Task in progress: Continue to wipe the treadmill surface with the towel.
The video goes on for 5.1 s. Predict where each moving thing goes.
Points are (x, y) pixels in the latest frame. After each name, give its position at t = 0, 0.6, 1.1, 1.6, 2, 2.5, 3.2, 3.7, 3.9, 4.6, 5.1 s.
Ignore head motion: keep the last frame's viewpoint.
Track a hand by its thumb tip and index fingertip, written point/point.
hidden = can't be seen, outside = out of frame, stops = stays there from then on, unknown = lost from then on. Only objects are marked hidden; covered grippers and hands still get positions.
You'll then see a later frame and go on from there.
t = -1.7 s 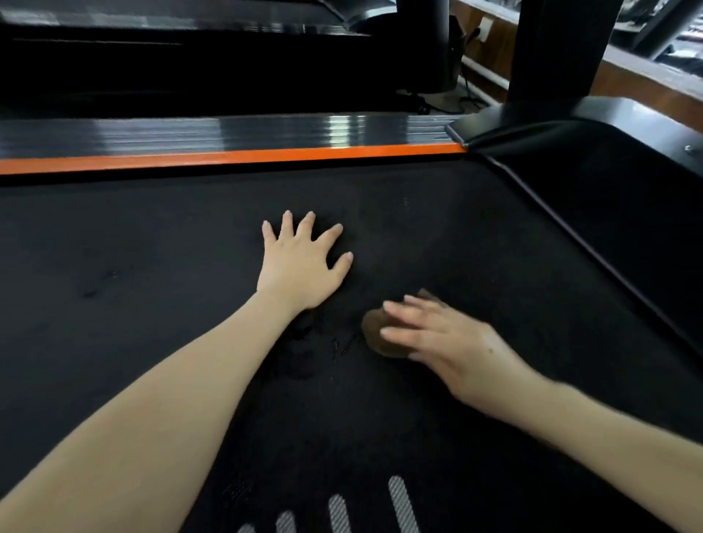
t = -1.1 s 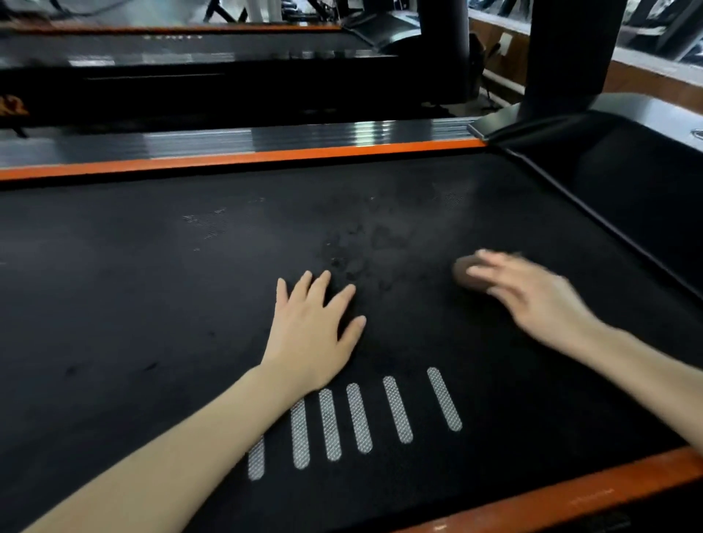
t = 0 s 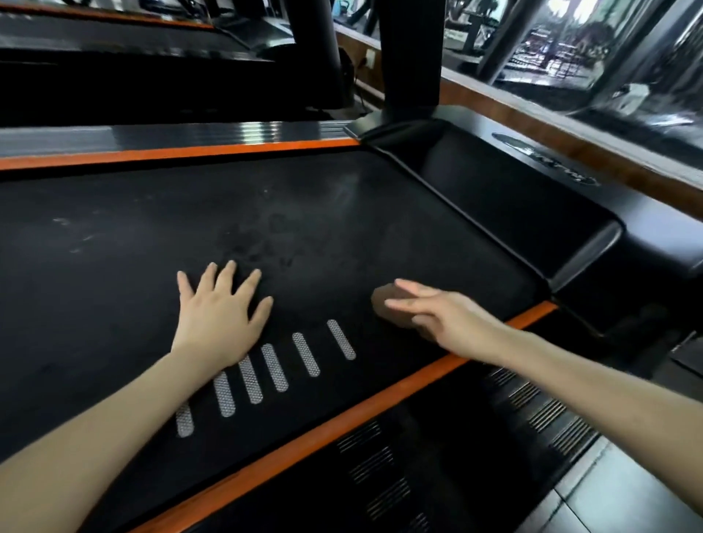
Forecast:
brown towel with grey trim: (398, 304) (429, 308) (413, 254) (368, 248) (311, 288) (479, 280) (357, 285) (280, 232) (255, 278) (253, 190) (271, 178)
left hand: (268, 294)/(257, 263) (268, 293)/(253, 274) (272, 297)/(253, 280) (272, 296)/(256, 272) (272, 295)/(256, 273) (270, 293)/(254, 273) (194, 272)/(187, 247) (194, 273)/(192, 244) (194, 271)/(191, 245) (197, 275)/(191, 260) (186, 228)/(176, 203)
right hand: (416, 315)/(385, 299) (417, 269)/(411, 244) (398, 237)/(399, 230) (367, 247)/(362, 252) (307, 290)/(303, 282) (469, 278)/(462, 271) (328, 315)/(332, 280) (274, 241)/(269, 246) (256, 301)/(237, 296) (245, 202)/(242, 204) (268, 188)/(263, 183)

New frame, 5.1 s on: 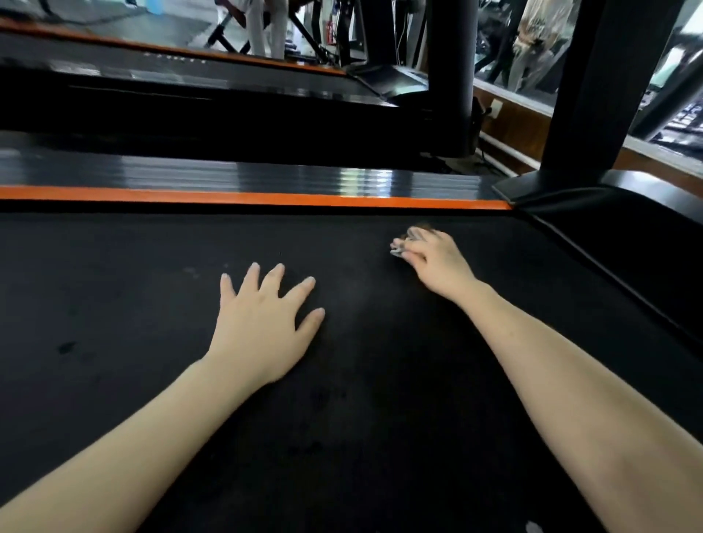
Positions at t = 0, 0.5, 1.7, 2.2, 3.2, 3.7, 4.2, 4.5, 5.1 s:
brown towel with grey trim: (411, 241) (359, 229) (357, 274) (325, 212) (351, 324) (316, 414) (314, 495) (317, 331) outside
left hand: (321, 303)/(311, 266) (312, 304)/(305, 267) (310, 302)/(302, 269) (313, 301)/(302, 267) (224, 415)/(231, 357) (223, 421)/(231, 354) (223, 423)/(230, 356) (217, 422)/(228, 362) (112, 491)/(156, 415)
right hand: (404, 251)/(396, 243) (336, 243)/(326, 237) (361, 290)/(338, 286) (332, 221)/(312, 206) (346, 344)/(338, 314) (309, 439)/(291, 398) (314, 532)/(281, 488) (308, 353)/(303, 332) outside

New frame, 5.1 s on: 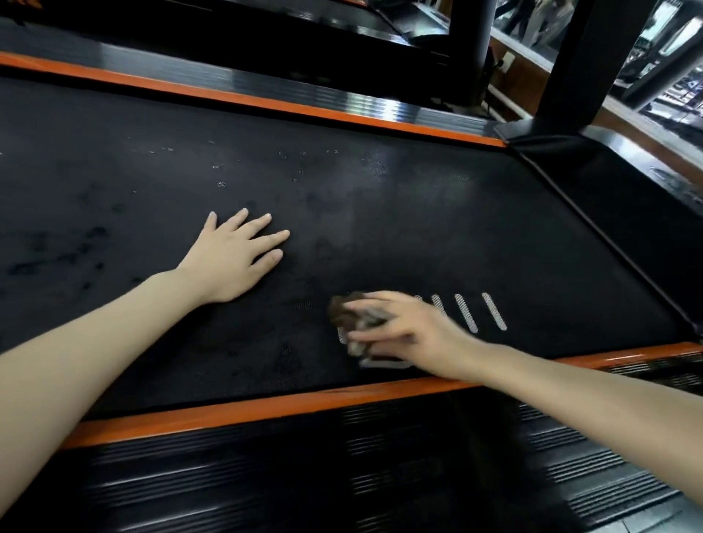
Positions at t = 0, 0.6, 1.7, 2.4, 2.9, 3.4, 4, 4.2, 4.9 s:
brown towel with grey trim: (365, 325) (325, 336) (363, 197) (337, 160) (329, 149) (298, 127) (292, 122) (364, 131) (304, 212)
left hand: (278, 250)/(287, 226) (271, 249)/(280, 225) (292, 223)/(285, 197) (294, 186)/(280, 170) (290, 198)/(275, 186) (288, 200)/(275, 188) (290, 196)/(276, 183) (290, 196)/(277, 187) (237, 231)/(237, 206)
right hand: (362, 346)/(348, 329) (331, 356)/(313, 340) (354, 212)/(349, 197) (334, 176)/(326, 159) (328, 163)/(316, 159) (288, 137)/(279, 126) (287, 130)/(278, 122) (359, 136)/(358, 127) (302, 226)/(288, 226)

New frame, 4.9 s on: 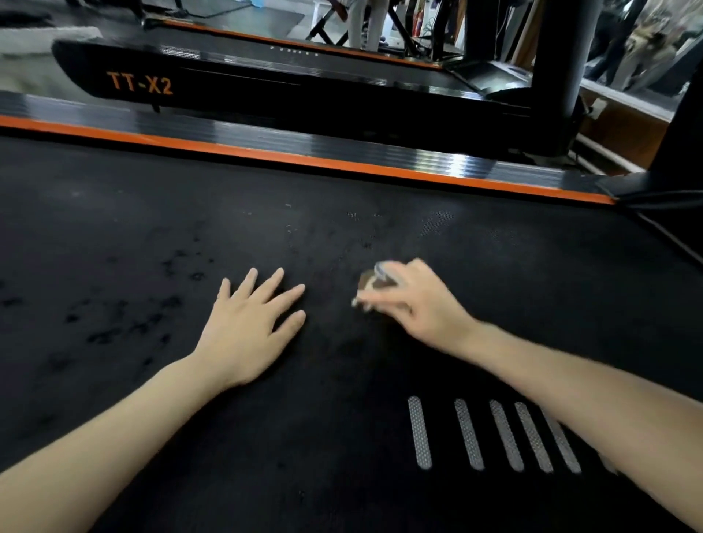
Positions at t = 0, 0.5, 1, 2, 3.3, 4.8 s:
brown towel with grey trim: (376, 286) (390, 356) (391, 357) (358, 306) (387, 206) (326, 256)
left hand: (302, 312)/(305, 275) (299, 329)/(299, 285) (300, 326)/(298, 287) (292, 251)/(280, 227) (290, 260)/(278, 243) (289, 251)/(280, 230)
right hand: (372, 300)/(356, 298) (385, 367)/(365, 321) (398, 323)/(392, 288) (351, 313)/(343, 298) (379, 201)/(382, 201) (322, 261)/(322, 252)

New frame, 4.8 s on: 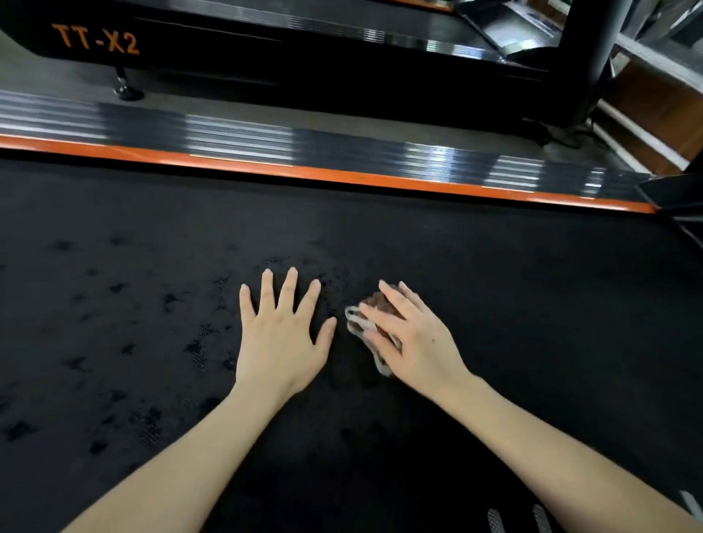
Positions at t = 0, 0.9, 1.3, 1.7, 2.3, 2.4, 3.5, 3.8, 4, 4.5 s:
brown towel with grey trim: (376, 324) (353, 433) (514, 482) outside outside outside (267, 426) (317, 284) (257, 394) (257, 320)
left hand: (331, 317)/(312, 278) (233, 462)/(223, 412) (224, 467)/(221, 408) (222, 466)/(222, 403) (184, 418)/(201, 375) (177, 403)/(185, 361) (226, 304)/(225, 264) (224, 303)/(225, 265) (220, 303)/(224, 268) (223, 304)/(223, 275)
right hand: (369, 328)/(363, 306) (352, 424)/(348, 396) (504, 485)/(485, 447) outside outside outside (268, 426)/(266, 400) (313, 277)/(317, 269) (249, 401)/(253, 381) (258, 325)/(254, 313)

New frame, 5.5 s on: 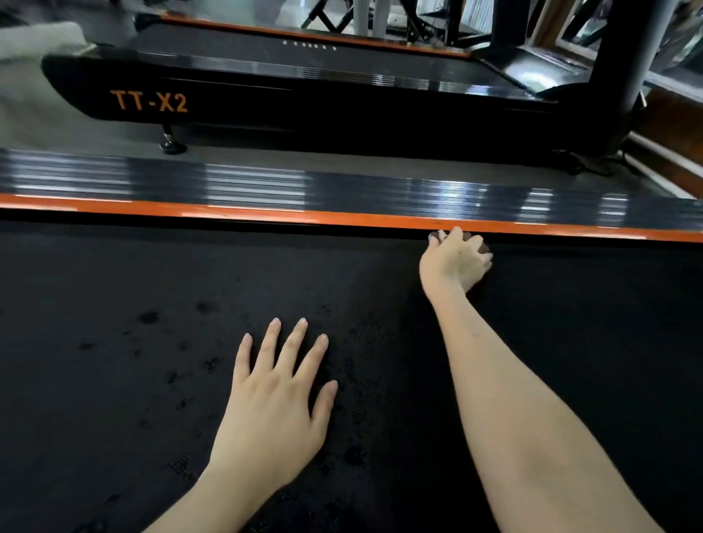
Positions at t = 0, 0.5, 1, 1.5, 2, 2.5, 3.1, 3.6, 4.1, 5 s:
brown towel with grey trim: (459, 246) (351, 247) (405, 295) outside outside (341, 522) outside outside outside outside
left hand: (329, 382)/(315, 349) (328, 379)/(315, 348) (328, 379)/(318, 337) (316, 368)/(308, 323) (172, 497)/(172, 434) (170, 515)/(172, 444) (159, 512)/(184, 442) outside/(173, 472) outside/(176, 462) (140, 431)/(160, 376)
right hand: (438, 239)/(452, 243) (341, 257)/(341, 235) (400, 297)/(392, 281) outside outside outside/(309, 496) outside outside outside outside

